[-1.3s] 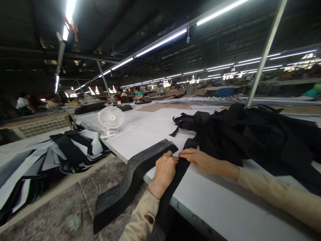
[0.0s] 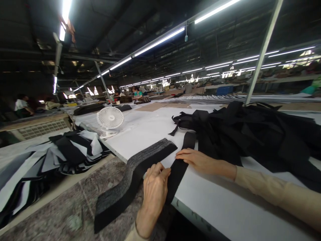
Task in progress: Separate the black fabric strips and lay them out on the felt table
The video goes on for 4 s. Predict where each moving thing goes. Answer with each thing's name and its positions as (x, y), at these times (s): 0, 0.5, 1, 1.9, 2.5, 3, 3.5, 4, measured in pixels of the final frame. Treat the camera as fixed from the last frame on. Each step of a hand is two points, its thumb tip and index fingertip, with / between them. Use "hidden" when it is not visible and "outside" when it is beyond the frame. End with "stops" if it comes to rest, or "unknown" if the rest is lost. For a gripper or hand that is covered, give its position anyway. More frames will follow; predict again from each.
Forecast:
black fabric strip: (181, 166) (190, 146) (189, 145) (187, 144) (187, 145) (187, 145) (173, 158) (191, 174)
left hand: (167, 171)/(172, 172) (173, 162)/(175, 166) (167, 170)/(172, 169) (163, 172)/(167, 176) (161, 171)/(165, 174) (163, 176)/(167, 180) (169, 183)/(175, 177) (166, 163)/(169, 159)
right hand: (186, 160)/(174, 160) (183, 160)/(173, 160) (183, 162)/(173, 161) (180, 168)/(169, 168) (176, 172)/(165, 174) (177, 173)/(166, 176) (181, 192)/(176, 204) (180, 161)/(174, 152)

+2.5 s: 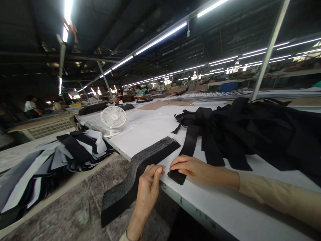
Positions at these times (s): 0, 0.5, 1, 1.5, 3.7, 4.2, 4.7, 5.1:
black fabric strip: (190, 142) (190, 142) (176, 155) (194, 172) (237, 171) stops
black fabric strip: (140, 167) (140, 167) (140, 167) (140, 167) hidden hidden hidden (149, 194)
left hand: (164, 169)/(168, 171) (166, 173)/(170, 178) (172, 180)/(178, 174) (169, 160)/(172, 157) unknown
right hand: (179, 170)/(169, 171) (180, 170)/(169, 173) (185, 189)/(179, 201) (183, 159)/(177, 150) (180, 143)/(180, 146) (183, 146)/(182, 148) (191, 144)/(189, 149) (185, 162)/(182, 157)

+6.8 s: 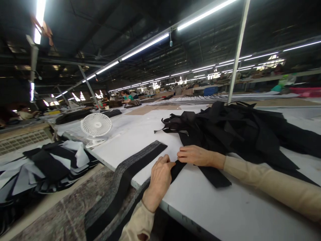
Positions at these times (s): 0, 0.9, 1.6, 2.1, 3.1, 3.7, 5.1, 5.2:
black fabric strip: (136, 204) (163, 180) (174, 165) (167, 175) (168, 172) (170, 175) stops
left hand: (169, 165)/(177, 167) (160, 167)/(167, 164) (169, 158)/(174, 159) (161, 167)/(168, 167) (159, 169)/(166, 170) (160, 173)/(166, 173) (161, 174)/(167, 177) (161, 174)/(167, 177)
right hand: (182, 158)/(181, 162) (183, 156)/(175, 156) (184, 154)/(172, 154) (188, 157)/(171, 161) (186, 156)/(169, 157) (184, 157)/(170, 157) (188, 158)/(168, 163) (188, 160)/(167, 166)

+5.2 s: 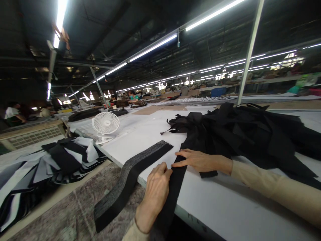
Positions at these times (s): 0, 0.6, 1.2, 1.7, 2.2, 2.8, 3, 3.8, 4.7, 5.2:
black fabric strip: (177, 175) (179, 169) (184, 148) (183, 139) (184, 143) (184, 144) (185, 148) (182, 150) (182, 151) (168, 161)
left hand: (167, 172)/(172, 175) (168, 168)/(173, 169) (166, 174)/(171, 176) (170, 166)/(173, 169) (171, 167)/(172, 164) (167, 174)/(171, 176) (168, 171)/(171, 173) (163, 179)/(170, 181) (162, 182)/(167, 187) (161, 184)/(169, 177)
right hand: (194, 160)/(173, 165) (183, 161)/(172, 159) (184, 163)/(172, 166) (181, 154)/(174, 155) (181, 162)/(172, 162) (184, 165)/(171, 169) (178, 164)/(169, 166) (181, 171)/(168, 176) (176, 176)/(166, 180) (180, 200)/(176, 222)

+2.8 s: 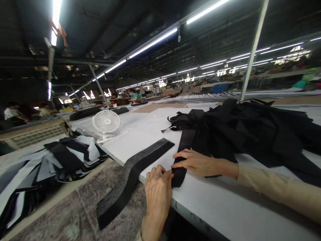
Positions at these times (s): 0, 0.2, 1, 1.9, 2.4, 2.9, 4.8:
black fabric strip: (186, 142) (187, 146) (184, 148) (184, 149) (169, 160) (190, 173) (210, 168)
left hand: (169, 173)/(173, 174) (169, 170)/(173, 171) (165, 178)/(172, 179) (164, 181)/(169, 185) (163, 183)/(171, 176) (166, 163)/(170, 161) unknown
right hand: (186, 163)/(173, 167) (180, 163)/(171, 165) (184, 170)/(170, 175) (178, 175)/(168, 179) (182, 200)/(179, 223) (181, 154)/(177, 145) (170, 148)/(165, 150)

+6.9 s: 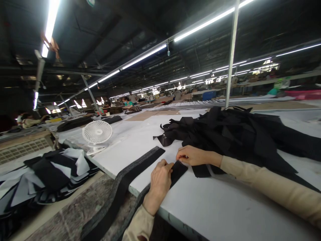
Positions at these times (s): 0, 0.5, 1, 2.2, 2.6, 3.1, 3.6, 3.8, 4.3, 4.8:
black fabric strip: (138, 209) (137, 213) (141, 203) (165, 183) (168, 179) (168, 179) (171, 177) (169, 180) stops
left hand: (170, 169)/(175, 167) (168, 169)/(176, 168) (172, 163)/(178, 162) (163, 171)/(168, 168) (160, 174)/(168, 176) (160, 176)/(165, 174) (164, 170)/(170, 173) (165, 169)/(168, 165) (162, 174)/(168, 176) (161, 180)/(166, 179)
right hand: (182, 159)/(178, 162) (181, 162)/(182, 165) (184, 157)/(174, 159) (185, 161)/(172, 162) (183, 162)/(169, 164) (183, 162)/(169, 164) (179, 162)/(167, 163) (181, 162)/(170, 162) (180, 162)/(167, 165) (177, 164)/(168, 163)

